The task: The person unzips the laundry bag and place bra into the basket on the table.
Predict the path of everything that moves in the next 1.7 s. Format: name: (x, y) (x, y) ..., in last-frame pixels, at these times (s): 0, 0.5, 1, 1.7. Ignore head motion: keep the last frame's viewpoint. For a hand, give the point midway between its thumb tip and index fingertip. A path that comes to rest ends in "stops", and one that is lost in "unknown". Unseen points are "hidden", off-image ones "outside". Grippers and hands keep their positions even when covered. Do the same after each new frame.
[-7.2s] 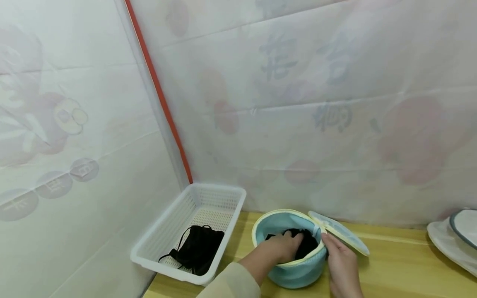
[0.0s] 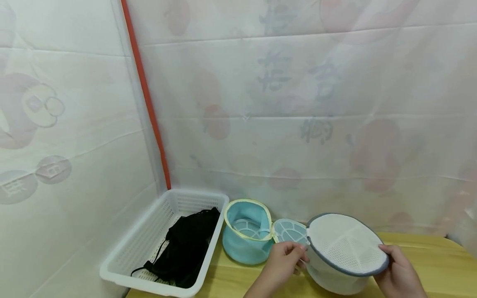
white mesh laundry bag with gray trim: hidden (334, 260) (318, 249) (314, 247)

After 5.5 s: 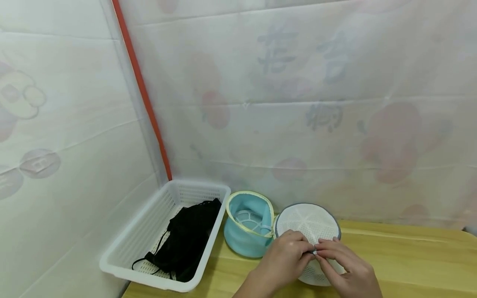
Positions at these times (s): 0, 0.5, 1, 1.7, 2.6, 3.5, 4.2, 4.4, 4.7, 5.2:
left hand: (325, 256) (325, 257) (323, 254) (321, 256) (323, 256) (323, 258) (320, 256) (320, 256) (318, 255) (314, 250)
right hand: (326, 260) (322, 253) (323, 252) (332, 250) (323, 254) (330, 252) (335, 250) (337, 248) (340, 247) (341, 247)

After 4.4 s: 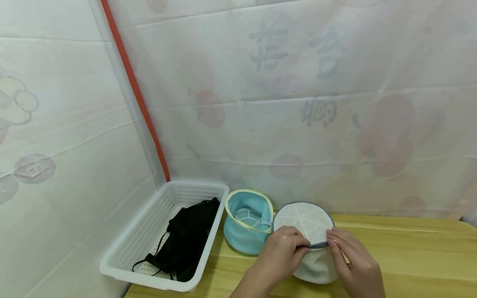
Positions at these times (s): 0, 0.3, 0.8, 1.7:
left hand: (319, 251) (318, 249) (314, 245) (306, 237)

